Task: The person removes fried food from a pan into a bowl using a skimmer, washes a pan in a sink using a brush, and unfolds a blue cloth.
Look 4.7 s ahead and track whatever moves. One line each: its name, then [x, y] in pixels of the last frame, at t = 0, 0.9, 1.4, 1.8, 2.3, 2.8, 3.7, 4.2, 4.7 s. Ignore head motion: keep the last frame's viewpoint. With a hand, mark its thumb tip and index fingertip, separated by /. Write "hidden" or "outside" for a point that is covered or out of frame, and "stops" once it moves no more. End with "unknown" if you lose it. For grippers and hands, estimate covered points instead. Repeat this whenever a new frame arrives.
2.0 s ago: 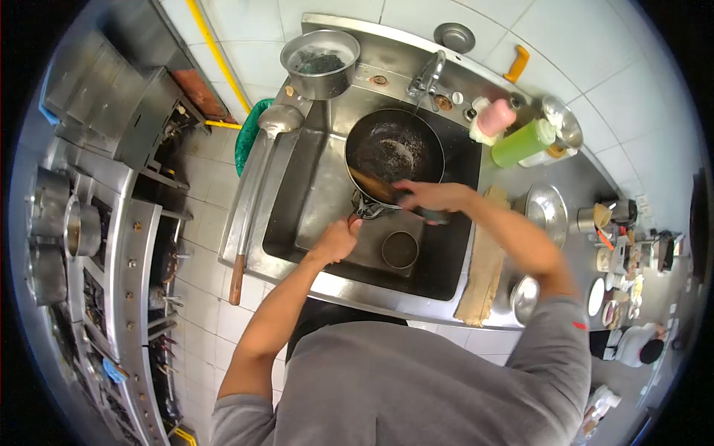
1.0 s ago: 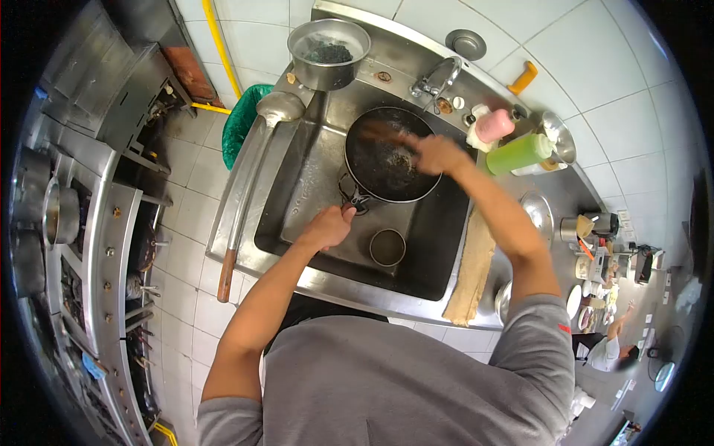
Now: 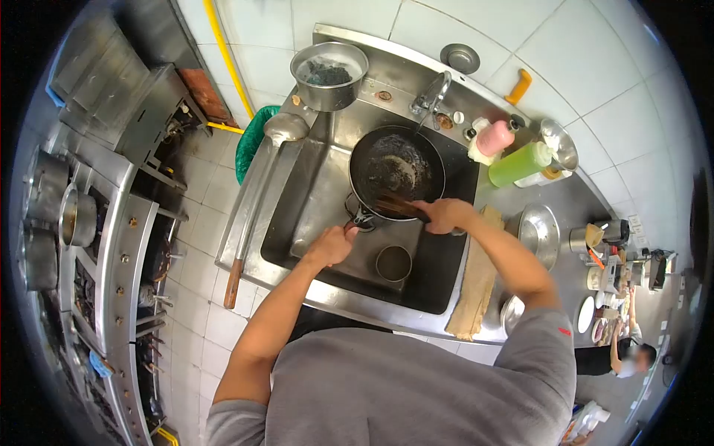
black frying pan with wooden handle: [397, 173] [397, 175] [396, 174] [398, 174] [400, 172] [402, 177] [417, 194] [412, 199] [401, 196]
bamboo wok brush: [414, 210] [435, 200] [430, 198] [423, 193] [396, 168] [408, 218] [495, 276] [425, 252] [434, 207]
left hand: [355, 226]/[343, 240] [356, 231]/[343, 236] [357, 231]/[343, 237] [360, 233]/[345, 238] [362, 232]/[346, 236] [361, 236]/[347, 238] [369, 258]/[360, 253] [396, 273]/[384, 277] [396, 272]/[385, 277]
right hand: [426, 222]/[411, 195] [454, 205]/[437, 189] [441, 220]/[436, 190] [425, 219]/[422, 188] [406, 190]/[412, 159] [418, 234]/[409, 211] [480, 306]/[501, 294] [437, 261]/[439, 249] [434, 221]/[439, 221]

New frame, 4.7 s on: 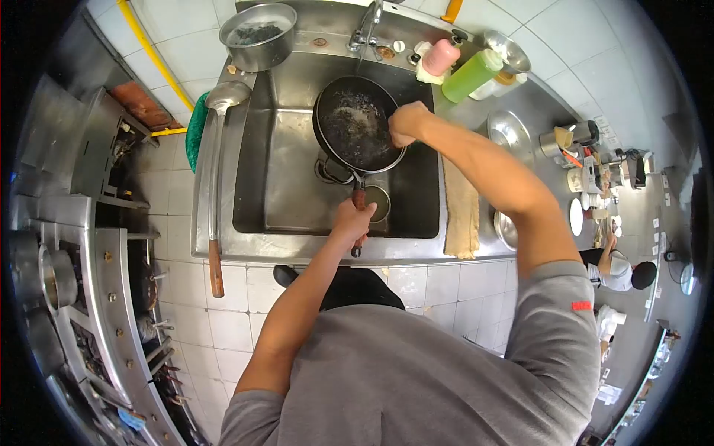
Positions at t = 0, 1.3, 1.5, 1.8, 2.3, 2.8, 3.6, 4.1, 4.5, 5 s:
black frying pan with wooden handle: [359, 125] [376, 117] [377, 115] [387, 117] [384, 118] [386, 118] [378, 96] [320, 82] [312, 88] [380, 104]
bamboo wok brush: [396, 128] [399, 118] [379, 136] [421, 110] [417, 106] [409, 114] [473, 164] [482, 181] [490, 177] [485, 182]
left hand: [376, 203]/[367, 211] [382, 202]/[374, 207] [382, 202]/[376, 203] [382, 203]/[373, 207] [385, 201]/[376, 205] [383, 202]/[374, 206] [353, 198]/[343, 195] [283, 208]/[275, 199] [259, 214]/[252, 203] [346, 214]/[340, 210]
right hand: [400, 142]/[405, 141] [407, 149]/[406, 125] [391, 167]/[383, 142] [434, 142]/[420, 119] [421, 135]/[422, 110] [411, 134]/[415, 115] [472, 197]/[483, 174] [475, 214]/[492, 198] [476, 212]/[499, 199] [477, 221]/[498, 204]

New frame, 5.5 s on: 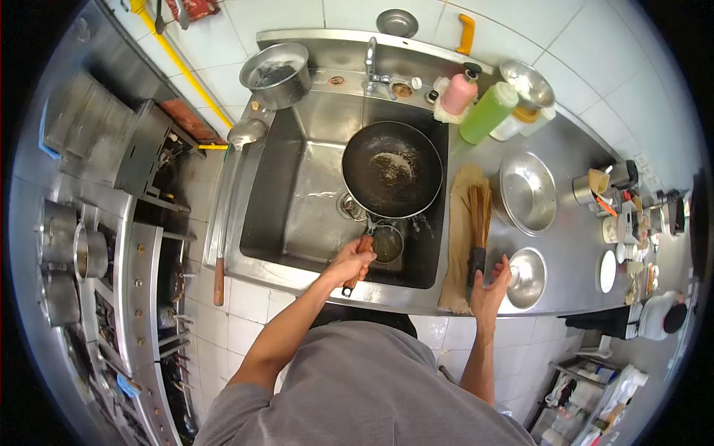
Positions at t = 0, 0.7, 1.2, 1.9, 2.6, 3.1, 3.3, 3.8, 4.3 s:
black frying pan with wooden handle: [392, 169] [366, 174] [274, 237] hidden hidden hidden hidden hidden hidden
bamboo wok brush: [479, 232] [446, 248] [349, 315] hidden hidden hidden hidden hidden hidden
long steel ladle with wooden handle: [226, 205] [226, 205] [226, 205] [226, 211] [150, 218] [98, 358] [104, 373] [115, 367] [108, 399]
left hand: [374, 254]/[370, 250] [358, 234]/[349, 227] [222, 345]/[223, 340] [222, 381]/[226, 383] [189, 380]/[193, 381] [247, 424]/[251, 422] [270, 441]/[273, 439] [244, 439]/outside outside
right hand: [481, 272]/[506, 254] [435, 274]/[460, 250] [259, 276]/[259, 247] [211, 214]/[203, 186] [145, 218]/[141, 200] [103, 350]/[96, 345] [108, 366]/[102, 361] [116, 360]/[110, 357] [125, 391]/[120, 389]

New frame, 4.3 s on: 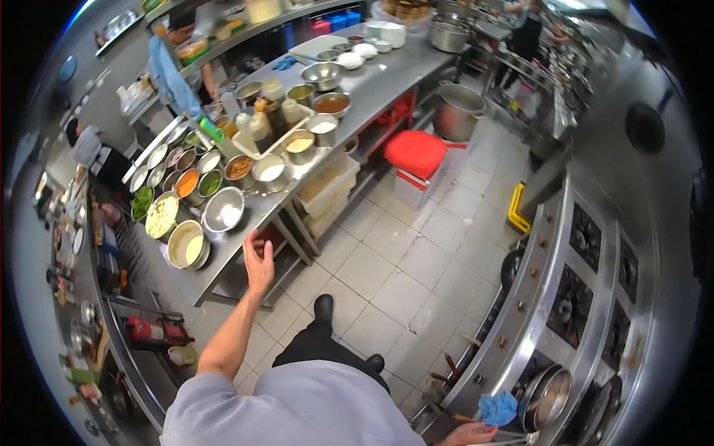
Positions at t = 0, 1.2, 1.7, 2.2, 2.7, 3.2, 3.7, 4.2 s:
long blue cloth: [171, 78] [151, 84] [165, 88] [161, 75] [159, 70] [174, 81] [205, 73] hidden
left hand: [269, 242]/[257, 229] [141, 70]/[151, 78] [145, 84]/[148, 80] [150, 83]/[156, 75] [167, 93]/[174, 87] [172, 104]/[168, 96] [337, 167]/[337, 165] [447, 272]/[451, 267]
right hand: [486, 423]/[497, 425] [181, 87]/[188, 80] [161, 85]/[159, 85] [168, 87]/[171, 83] [166, 86]/[166, 84] [199, 77]/[201, 67] [392, 339]/[394, 347] [419, 352]/[417, 355]

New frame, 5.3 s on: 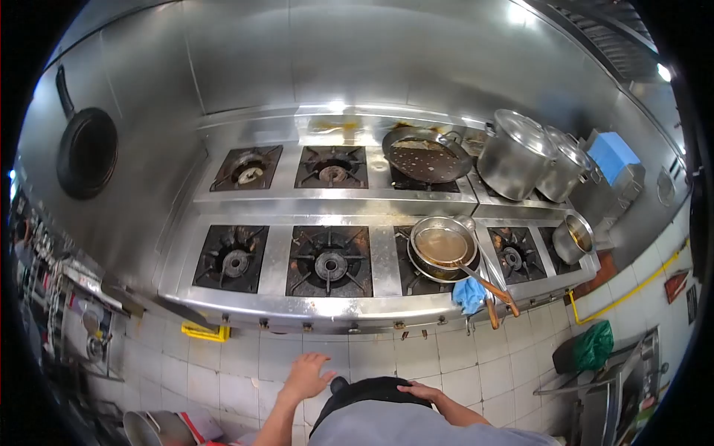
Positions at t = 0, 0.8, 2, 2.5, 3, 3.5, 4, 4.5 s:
right hand: [397, 385]/[404, 383] [439, 419]/[438, 422] outside/[406, 445] outside outside outside outside outside

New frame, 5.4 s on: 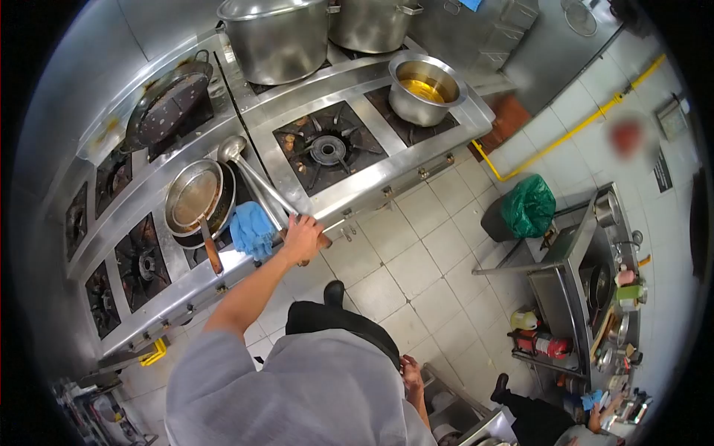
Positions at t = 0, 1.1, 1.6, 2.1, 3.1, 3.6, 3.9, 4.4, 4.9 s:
left hand: [318, 245]/[319, 229] [370, 257]/[371, 249] [370, 322]/[363, 321] [335, 342]/[319, 339] [254, 368]/[252, 367] [262, 389]/[266, 393] [258, 396]/[261, 397] [294, 396]/[299, 396] [343, 422]/[350, 424]
right hand: [402, 356]/[402, 354] [425, 349]/[426, 350] [420, 371]/[417, 373] [436, 365]/[436, 365] [367, 398]/[373, 396] [349, 367]/[355, 366] [329, 350]/[336, 346] [354, 323]/[359, 321] [329, 310]/[330, 308]

